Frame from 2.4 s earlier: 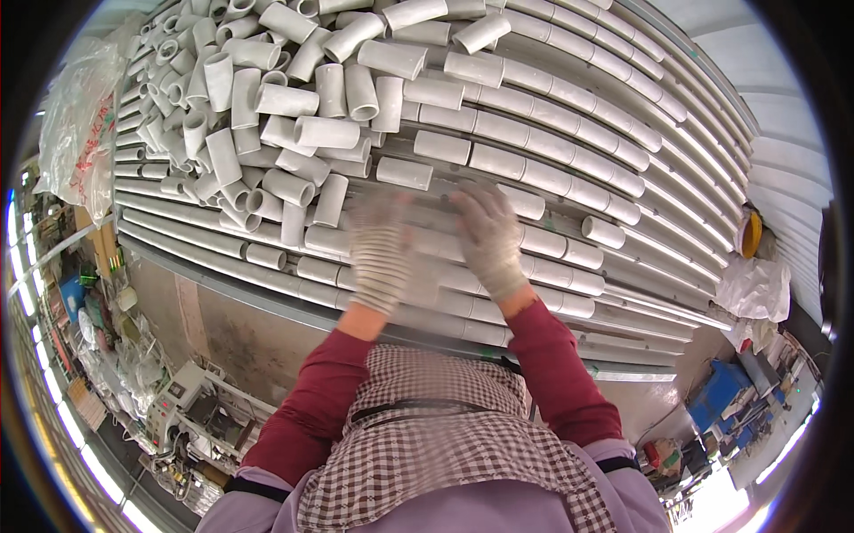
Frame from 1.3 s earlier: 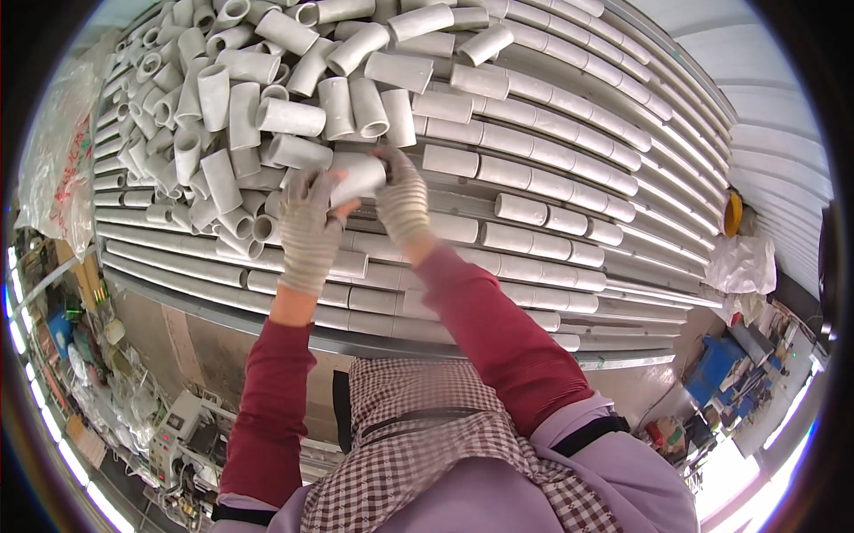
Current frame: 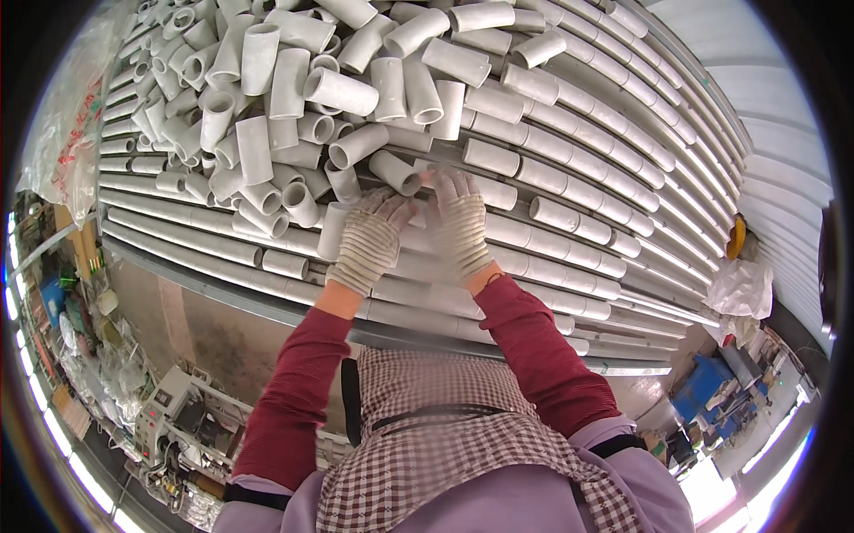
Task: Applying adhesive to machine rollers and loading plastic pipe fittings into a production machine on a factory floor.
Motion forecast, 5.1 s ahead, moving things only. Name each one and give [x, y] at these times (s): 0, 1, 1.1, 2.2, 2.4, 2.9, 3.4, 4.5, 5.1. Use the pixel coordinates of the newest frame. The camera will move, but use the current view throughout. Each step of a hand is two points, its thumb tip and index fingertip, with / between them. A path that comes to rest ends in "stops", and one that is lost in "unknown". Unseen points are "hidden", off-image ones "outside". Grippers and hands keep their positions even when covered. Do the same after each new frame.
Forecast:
short grey tube core: [334, 233] [378, 269] [378, 269] [375, 282] [381, 270] [408, 260] [357, 276] hidden hidden
left hand: [399, 226]/[406, 207] [359, 181]/[346, 186] [361, 182]/[344, 183] [354, 266]/[358, 236] [360, 256]/[361, 235] [348, 274]/[337, 248] [175, 220]/[163, 202] [180, 137]/[175, 122] [188, 169]/[185, 144]
right hand: [427, 203]/[423, 174] [441, 174]/[434, 155] [432, 176]/[423, 156] [388, 274]/[360, 251] [396, 277]/[382, 258] [417, 279]/[417, 249] [349, 298]/[359, 267] [166, 186]/[180, 170] [191, 129]/[189, 100]

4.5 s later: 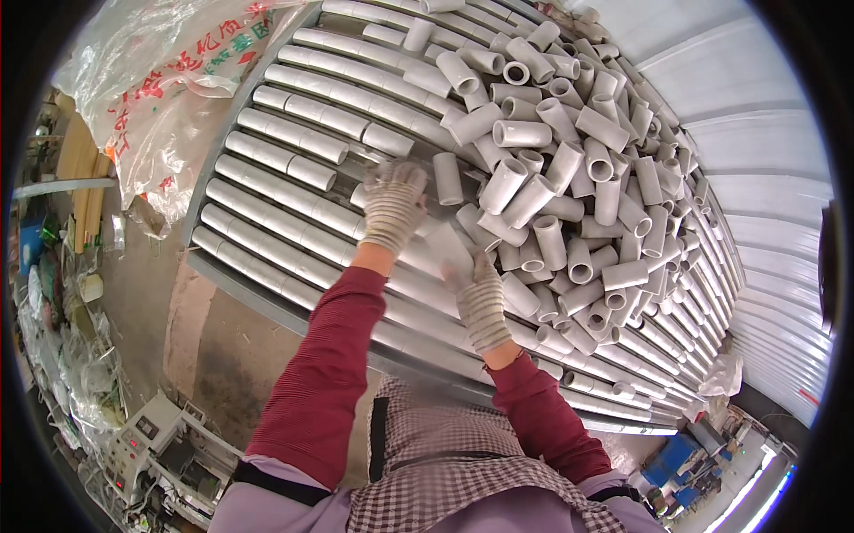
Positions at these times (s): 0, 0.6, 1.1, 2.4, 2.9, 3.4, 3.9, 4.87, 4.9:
short grey tube core: [447, 177] [447, 177] [409, 141] [451, 158] [447, 166] hidden hidden hidden hidden
left hand: [425, 195]/[420, 171] [437, 244]/[441, 212] [423, 223]/[421, 193] [430, 247]/[441, 218] [422, 244]/[437, 219] [432, 248]/[446, 220] [433, 264]/[432, 231] [464, 494]/[458, 489] [465, 496]/[459, 491]
right hand: [443, 265]/[455, 250] [447, 197]/[458, 161] [423, 149]/[442, 123] [431, 194]/[430, 181] [450, 167]/[472, 164] [450, 216]/[461, 186] [458, 277]/[462, 237] [398, 429]/[384, 422] [394, 430]/[381, 426]

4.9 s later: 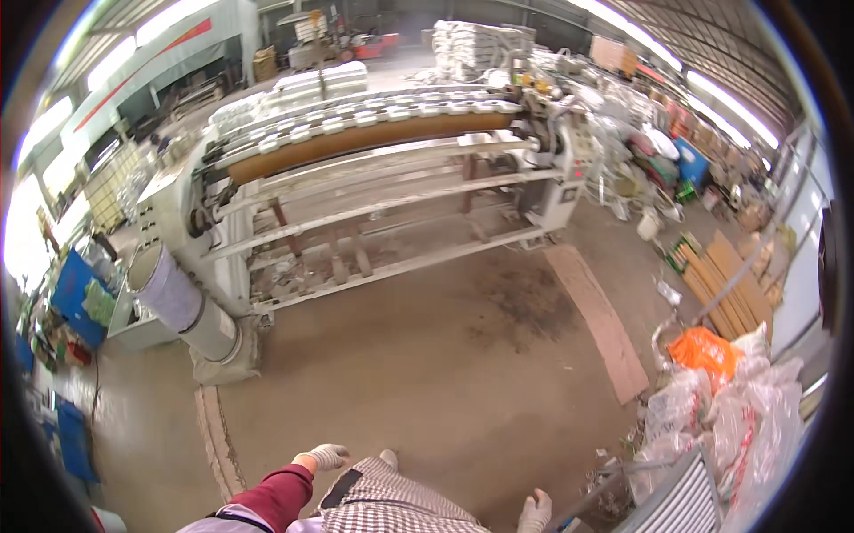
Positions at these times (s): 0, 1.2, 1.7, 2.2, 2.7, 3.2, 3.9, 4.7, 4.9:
small roll of clear film: hidden hidden hidden hidden [159, 270] hidden hidden [118, 223] [115, 209]
left hand: [347, 467]/[347, 458] [155, 266]/[156, 266] [150, 219]/[144, 220] [145, 228]/[142, 234] [156, 271]/[157, 277] [165, 278]/[165, 288] [176, 284]/[184, 292] [158, 297]/[157, 302] [177, 301]/[168, 313]
right hand: [528, 501]/[536, 493] [214, 200]/[213, 199] [166, 195]/[169, 183] [165, 190]/[167, 183] [171, 270]/[175, 271] [180, 297]/[181, 300] [177, 291]/[178, 294] [127, 216]/[127, 225] [133, 206]/[132, 215]

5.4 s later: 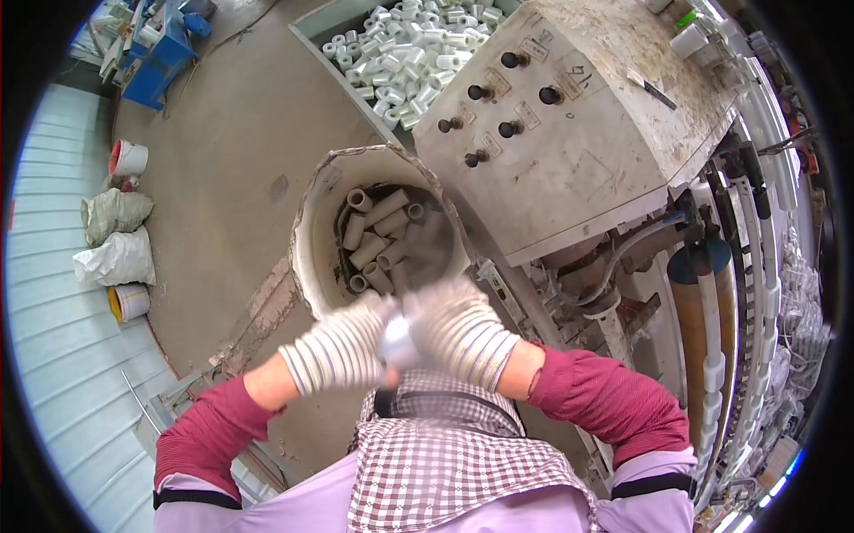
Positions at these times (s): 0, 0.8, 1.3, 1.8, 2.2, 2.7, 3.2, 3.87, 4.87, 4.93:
flat blade knife with white taped end: [651, 89] [651, 89] [758, 267] [775, 369] [788, 314] hidden hidden hidden hidden hidden
small roll of clear film: [399, 340] [297, 60] hidden hidden hidden hidden hidden hidden hidden hidden
left hand: [393, 367]/[393, 311] [279, 50]/[306, 47] [631, 29]/[622, 16] [761, 271]/[764, 252] [767, 252]/[765, 219] [745, 330]/[742, 331] [736, 357]/[733, 359] [743, 403]/[741, 395] [714, 476]/[711, 467] [732, 448]/[733, 436]
right hand: [424, 343]/[423, 309] [556, 111]/[580, 94] [631, 144]/[635, 137] [763, 371]/[772, 366] [778, 313]/[786, 304] [766, 323]/[773, 313] [757, 363]/[764, 352] [764, 386]/[771, 380] [740, 438]/[744, 434] [748, 427]/[752, 424]

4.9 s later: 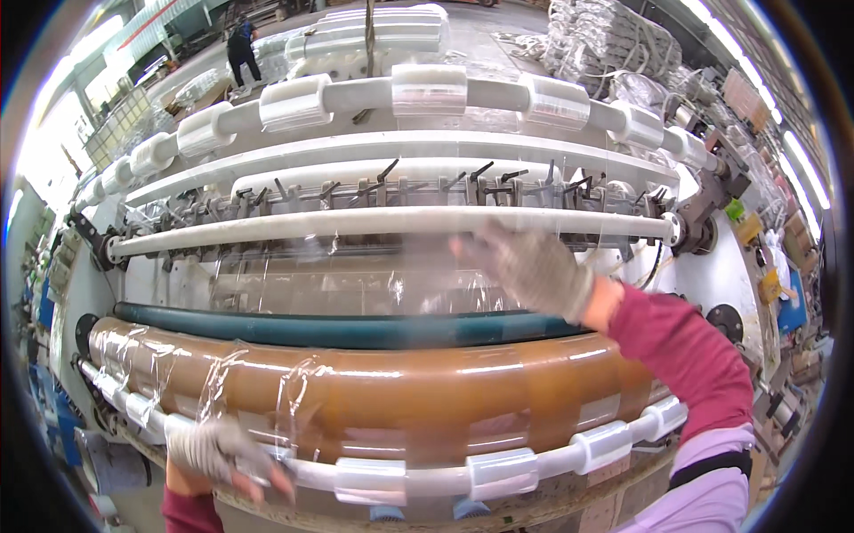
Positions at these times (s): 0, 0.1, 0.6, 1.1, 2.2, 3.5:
left hand: [258, 502]/[286, 479] [313, 379]/[327, 348] [414, 517]/[444, 509] [535, 495]/[554, 469] [702, 312]/[701, 306] outside
right hand: [489, 262]/[465, 247] [464, 226]/[444, 209] [598, 270]/[586, 253] [649, 284]/[639, 274] [721, 248]/[712, 242] [122, 450]/[121, 440]

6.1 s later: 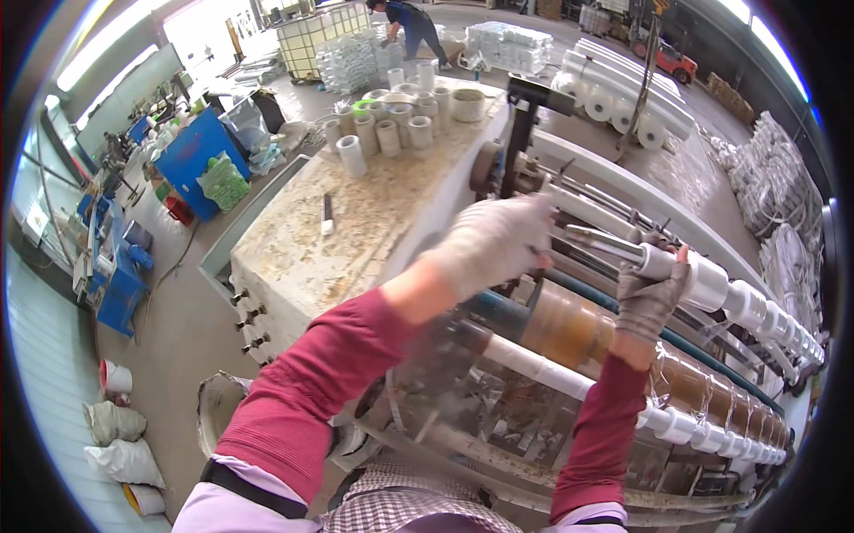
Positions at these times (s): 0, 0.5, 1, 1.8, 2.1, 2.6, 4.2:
small roll of clear film: [702, 281] [689, 276] [689, 276] hidden hidden [192, 209] hidden
small roll of clear film: [747, 305] [747, 305] [738, 299] [723, 289] [606, 241] [193, 198] hidden
long metal winding shaft: [727, 294] [724, 294] [724, 294] [761, 305] [714, 293] hidden [729, 277]
short grey tube core: [654, 261] [324, 154] hidden hidden [305, 164] hidden hidden
short grey tube core: hidden hidden hidden [691, 274] [488, 221] [155, 209] hidden
left hand: [536, 251]/[536, 227] [347, 163]/[337, 149] [335, 187]/[333, 168] [670, 281]/[678, 255] [451, 240]/[461, 212] [163, 236]/[151, 220] [230, 202]/[212, 173]
right hand: [686, 247]/[670, 244] [300, 373]/[299, 370] [377, 415]/[370, 402] [737, 285]/[724, 270] [667, 242]/[642, 224] [250, 145]/[258, 143] [472, 427]/[470, 406]

